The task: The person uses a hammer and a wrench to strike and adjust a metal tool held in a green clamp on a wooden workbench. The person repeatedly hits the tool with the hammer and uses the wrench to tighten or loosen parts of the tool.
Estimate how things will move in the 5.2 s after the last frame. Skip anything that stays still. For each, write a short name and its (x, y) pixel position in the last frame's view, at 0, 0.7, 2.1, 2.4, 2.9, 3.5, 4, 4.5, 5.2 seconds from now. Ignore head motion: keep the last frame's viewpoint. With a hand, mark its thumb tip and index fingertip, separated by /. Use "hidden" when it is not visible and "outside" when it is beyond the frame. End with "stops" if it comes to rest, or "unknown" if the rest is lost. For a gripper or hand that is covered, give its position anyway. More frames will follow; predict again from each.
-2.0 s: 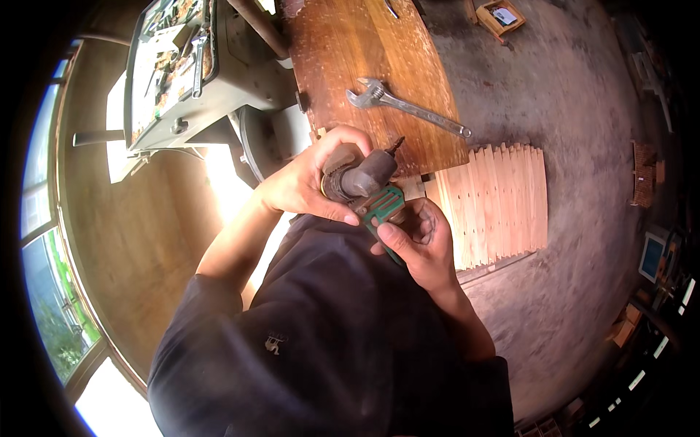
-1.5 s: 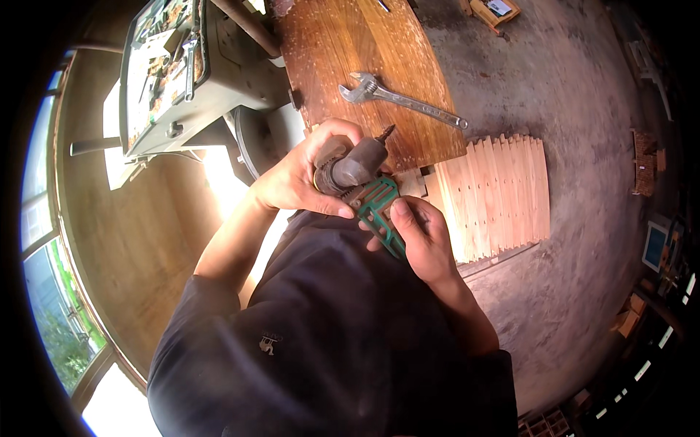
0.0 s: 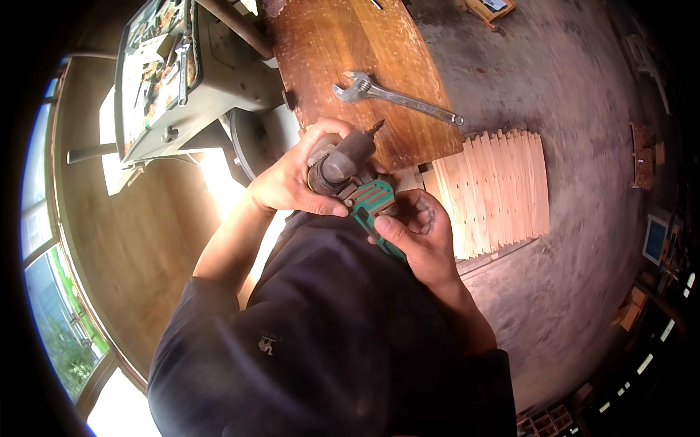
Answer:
green pipe wrench: (375, 208) (376, 207) (435, 167) (434, 164) (405, 163) (393, 162) (406, 183) (413, 191) (439, 190)
yellow pneumatic angle drill: (332, 170) (340, 174) (371, 140) (319, 153) (319, 153) (319, 153) (319, 153) (319, 153) (365, 141)
left hand: (343, 218)/(357, 137) (350, 220)/(365, 145) (369, 142)/(370, 125) (391, 101)/(404, 99) (401, 117)/(397, 116) (387, 116)/(385, 121) (400, 137)/(393, 141) (409, 147)/(398, 149) (395, 149)/(372, 125)
right hand: (381, 218)/(386, 201) (394, 202)/(380, 205) (448, 168)/(437, 173) (440, 166)/(439, 167) (408, 171)/(420, 169) (402, 167)/(398, 170) (422, 181)/(410, 192) (430, 188)/(416, 199) (432, 192)/(432, 198)

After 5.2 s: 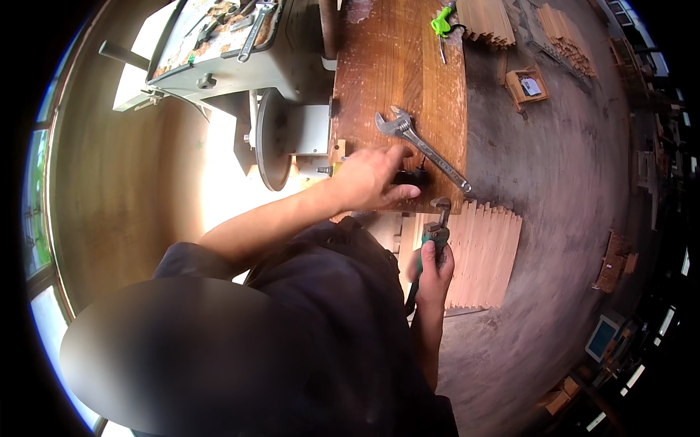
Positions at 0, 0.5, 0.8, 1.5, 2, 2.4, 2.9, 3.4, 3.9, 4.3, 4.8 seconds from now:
green pipe wrench: (433, 240) (431, 235) (419, 246) (423, 244) (412, 240) (396, 247) (405, 279) (405, 269) (398, 266) (396, 266) (393, 261)
yellow pneumatic angle drill: (394, 177) (393, 183) (399, 213) (397, 206) (385, 207) (369, 209) (378, 230) (375, 230) (364, 229) (364, 228) (363, 223)
left hand: (411, 192)/(398, 163) (388, 203)/(384, 181) (384, 236)/(403, 218) (383, 231)/(430, 192) (369, 240)/(429, 195) (351, 242)/(414, 202) (365, 260)/(432, 222) (365, 263)/(428, 224) (362, 259)/(417, 220) (359, 257)/(418, 221) (361, 252)/(415, 217)
right hand: (428, 241)/(424, 245) (437, 234)/(423, 240) (433, 237)/(417, 234) (440, 234)/(420, 234) (439, 228)/(405, 232) (415, 242)/(396, 235) (424, 265)/(402, 244) (421, 254)/(395, 244) (413, 255)/(401, 239) (415, 252)/(392, 243) (420, 248)/(394, 240)

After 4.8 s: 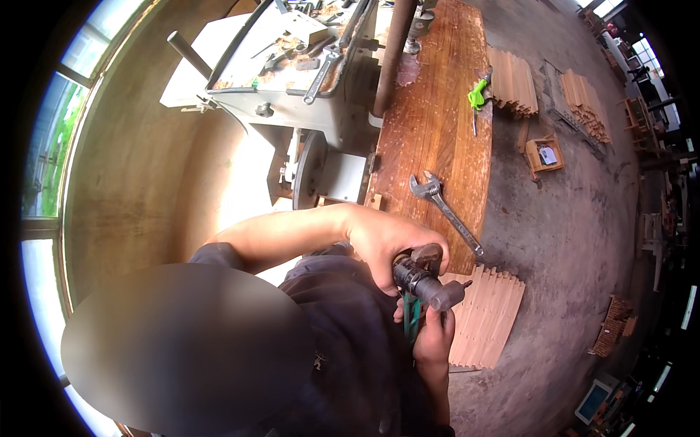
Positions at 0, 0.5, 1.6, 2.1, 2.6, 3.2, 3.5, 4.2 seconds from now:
green pipe wrench: (412, 308) (407, 314) (396, 295) (404, 296) (405, 316) (406, 298) (407, 299) (412, 305)
yellow pneumatic angle drill: (407, 271) (400, 274) (383, 258) (395, 258) (398, 277) (402, 257) (405, 254) (412, 269)
left hand: (391, 295)/(441, 272) (385, 296)/(440, 275) (371, 285)/(418, 256) (382, 290)/(428, 260) (381, 301)/(435, 274) (391, 283)/(430, 256) (392, 291)/(432, 258) (394, 304)/(431, 260)
right hand: (439, 299)/(415, 291) (434, 303)/(409, 296) (421, 287)/(400, 292) (431, 288)/(401, 296) (435, 297)/(406, 293) (426, 290)/(410, 290) (429, 289)/(409, 291) (428, 292)/(415, 289)

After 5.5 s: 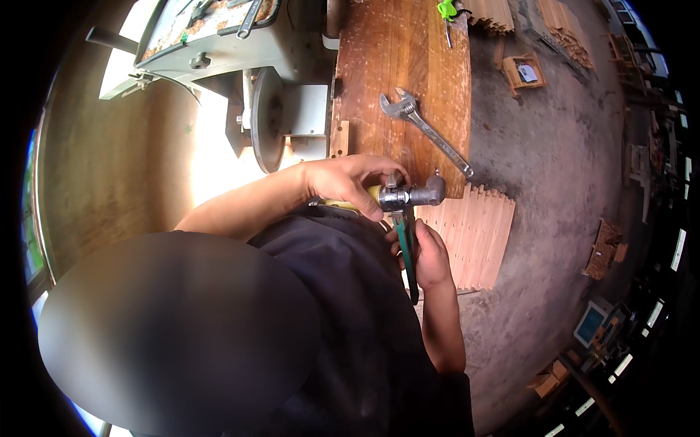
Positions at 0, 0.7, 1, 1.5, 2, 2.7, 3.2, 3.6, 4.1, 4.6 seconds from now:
green pipe wrench: (405, 235) (404, 229) (404, 227) (405, 218) (410, 205) (403, 218) stops
yellow pneumatic angle drill: (374, 198) (367, 194) (367, 194) (370, 186) (368, 186) (371, 186) (368, 184) (365, 192) (367, 187) (370, 186)
left hand: (379, 223)/(408, 190) (363, 221)/(403, 182) (362, 222)/(399, 183) (371, 218)/(399, 175) (380, 151)/(404, 166) (390, 145)/(402, 173) (386, 144)/(401, 169) (387, 152)/(403, 174) stops
right hand: (421, 219)/(398, 227) (400, 235)/(395, 230) (390, 246)/(404, 229) (396, 235)/(407, 218) (410, 214)/(413, 207) (418, 200)/(400, 214) stops

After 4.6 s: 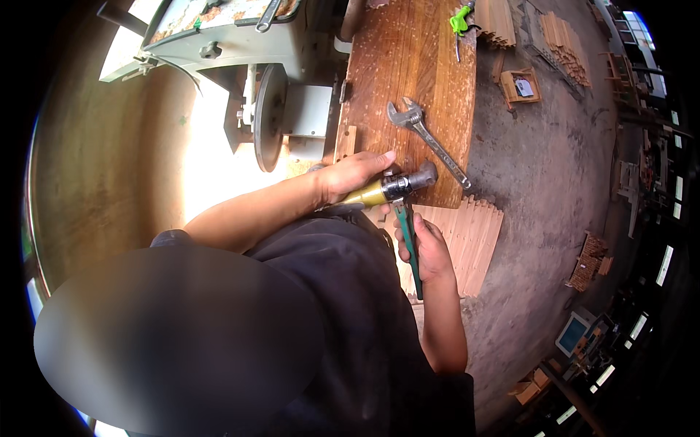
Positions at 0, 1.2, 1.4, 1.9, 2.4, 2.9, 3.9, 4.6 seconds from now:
green pipe wrench: (406, 229) (439, 151) (433, 94) (427, 88) (435, 97) stops
yellow pneumatic angle drill: (374, 192) (341, 150) (307, 140) (279, 148) (311, 126) (326, 91) (363, 129) (371, 152)
silver adjustable wrench: (430, 140) (430, 140) (430, 140) (430, 140) (426, 143) (416, 185) (400, 199) (401, 196)
left hand: (396, 161)/(407, 177) (367, 146)/(365, 146) (323, 125)/(324, 116) (283, 116)/(294, 123) (297, 76)/(347, 89) (318, 65)/(348, 67) (363, 80)/(384, 102) (363, 133)/(384, 144)
right hand: (420, 213)/(399, 222) (429, 153)/(435, 164) (426, 109)/(441, 110) (434, 121)/(448, 112) (423, 152)/(432, 148) (403, 196)/(406, 189) (396, 202)/(396, 187) (394, 189)/(397, 194)

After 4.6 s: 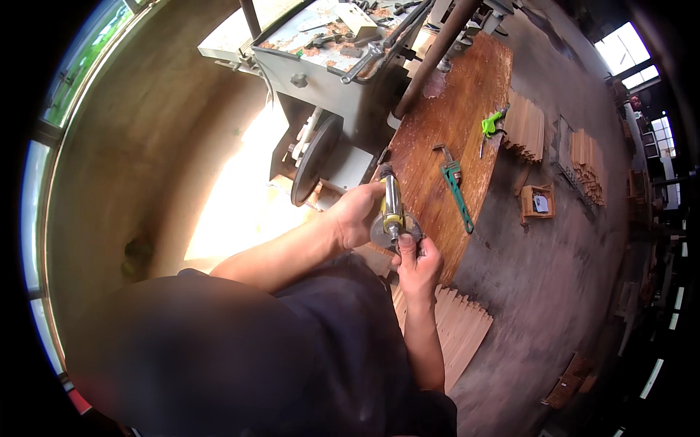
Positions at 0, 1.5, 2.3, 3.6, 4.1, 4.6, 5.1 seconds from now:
yellow pneumatic angle drill: (390, 202) (387, 192) (395, 184) (403, 204) (407, 216) (403, 213) (381, 210)
silver adjustable wrench: (404, 243) (394, 242) (392, 245) (403, 234) (404, 240) (394, 234) (358, 242)
left hand: (389, 186)/(403, 198) (388, 177)/(399, 189) (387, 169)/(413, 182) (405, 191)/(413, 207) (412, 202)/(412, 215) (378, 184)/(406, 214) (357, 233)/(355, 233)
right hand: (400, 234)/(401, 245) (377, 241)/(387, 234) (368, 242)/(391, 244) (398, 239)/(398, 236) (395, 244)/(394, 242) (383, 238)/(388, 245) (357, 249)/(359, 244)

